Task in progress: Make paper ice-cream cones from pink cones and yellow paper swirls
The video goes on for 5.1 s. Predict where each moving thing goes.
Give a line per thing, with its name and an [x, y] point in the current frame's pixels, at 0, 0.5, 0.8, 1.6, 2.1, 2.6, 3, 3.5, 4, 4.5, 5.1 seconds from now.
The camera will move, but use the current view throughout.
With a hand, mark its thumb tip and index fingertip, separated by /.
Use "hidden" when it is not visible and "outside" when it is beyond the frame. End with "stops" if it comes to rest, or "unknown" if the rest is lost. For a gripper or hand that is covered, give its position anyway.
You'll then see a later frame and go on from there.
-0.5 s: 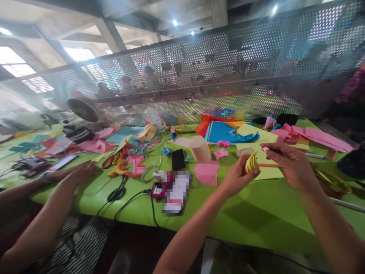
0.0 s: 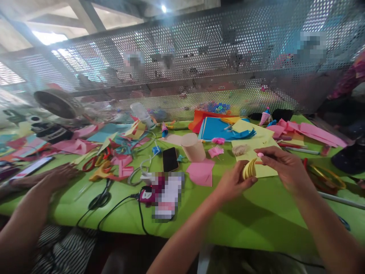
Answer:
left hand: [258, 179]/[250, 166] [259, 180]/[251, 167] [259, 180]/[252, 168] [259, 179]/[251, 168] [258, 179]/[251, 168] [259, 179]/[251, 168] [259, 178]/[252, 168] [259, 178]/[254, 169] [258, 182]/[259, 175] [259, 180]/[256, 171] [257, 180]/[251, 167]
right hand: [260, 158]/[257, 151] [258, 159]/[254, 154] [257, 160]/[254, 155] [256, 161]/[253, 158] [257, 160]/[255, 153] [257, 161]/[255, 156] [255, 161]/[254, 158] [256, 162]/[253, 155] [257, 164]/[256, 159] [258, 165]/[254, 151] [256, 161]/[257, 162]

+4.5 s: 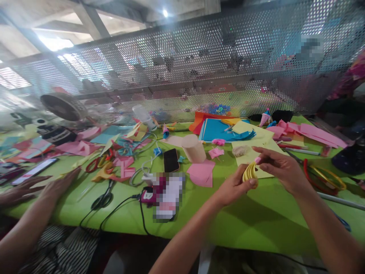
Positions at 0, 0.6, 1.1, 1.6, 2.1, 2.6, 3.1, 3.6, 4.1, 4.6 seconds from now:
pink paper cone with yellow swirl: [249, 175] [249, 174] [249, 174] [249, 172] [249, 173] [249, 173] [252, 178] [245, 173] [237, 167] [235, 161]
small pink clay ball: [258, 161] [257, 161] [257, 161] [255, 159] [255, 162] [255, 159] [257, 163] [242, 153] [236, 151] [231, 142]
left hand: [259, 180]/[255, 172] [257, 180]/[250, 168] [258, 181]/[251, 168] [257, 179]/[250, 169] [257, 180]/[250, 168] [258, 179]/[253, 170] [260, 183]/[260, 175] [260, 192]/[251, 163] [248, 178]/[240, 157] [244, 168]/[238, 161]
right hand: [258, 165]/[253, 151] [255, 162]/[257, 163] [256, 161]/[254, 160] [259, 159]/[252, 153] [254, 162]/[254, 162] [260, 159]/[254, 153] [259, 164]/[255, 159] [258, 159]/[252, 153] [241, 173]/[242, 162] [245, 166]/[246, 152]

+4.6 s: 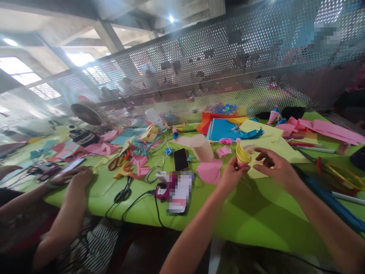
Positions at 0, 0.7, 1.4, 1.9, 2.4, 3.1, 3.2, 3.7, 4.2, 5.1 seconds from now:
pink paper cone with yellow swirl: [242, 158] [238, 171] [234, 176] stops
small pink clay ball: [238, 141] [237, 156] [236, 159] [236, 159] [236, 159] hidden hidden hidden hidden hidden
left hand: [252, 166]/[246, 160] [242, 177]/[237, 175] [223, 154]/[225, 154] [222, 152]/[224, 149] [239, 147]/[239, 144] [259, 158]/[254, 156] [249, 156]/[247, 151] [222, 150]/[223, 150] [224, 154]/[227, 151] [223, 158]/[225, 153]
right hand: [253, 164]/[253, 151] [264, 153]/[263, 146] [267, 153]/[264, 145] [270, 153]/[266, 145] [261, 157]/[258, 149] [258, 160]/[258, 157] [258, 160]/[257, 156] [239, 150]/[236, 149] [229, 150]/[228, 149] [229, 149]/[227, 147]

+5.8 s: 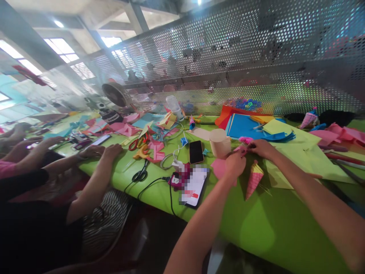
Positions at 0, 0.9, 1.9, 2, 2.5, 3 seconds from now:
left hand: [243, 157]/[246, 153] [245, 148]/[245, 145] [249, 145]/[249, 149] [248, 145]/[248, 149] [242, 143]/[242, 150] [260, 153]/[256, 145]
right hand: [246, 151]/[247, 152] [254, 143]/[249, 141] [250, 152]/[244, 148] [249, 152]/[244, 148] [247, 153]/[241, 141] [257, 145]/[251, 132]

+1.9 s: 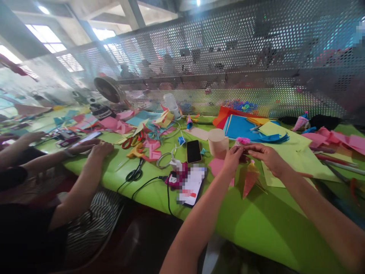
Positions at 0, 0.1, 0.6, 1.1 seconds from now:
left hand: [247, 145]/[246, 149] [246, 145]/[246, 149] [240, 143]/[240, 150] [258, 152]/[254, 145]
right hand: [247, 152]/[242, 148] [246, 152]/[242, 148] [245, 153]/[239, 141] [256, 145]/[249, 132]

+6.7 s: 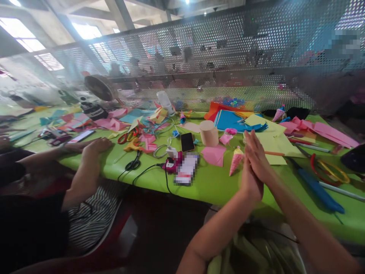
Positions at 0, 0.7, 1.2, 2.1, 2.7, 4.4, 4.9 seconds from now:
pink paper cone with yellow swirl: [236, 160] [236, 160] [236, 160] [236, 160] [236, 160] [241, 146] [241, 146]
thin pale pink clay strip: hidden [249, 165] hidden hidden [243, 158] [247, 156] [245, 152]
left hand: [246, 152]/[255, 142] [238, 154]/[255, 144] [238, 152]/[245, 143] [237, 151]/[246, 136] [236, 147]/[252, 142] [251, 156]/[239, 148] [243, 150]/[242, 150]
right hand: [244, 151]/[243, 133] [253, 132]/[249, 119] [237, 150]/[238, 133] [234, 158]/[235, 139] [247, 160]/[248, 161] [253, 159]/[253, 157] [249, 155]/[251, 156]

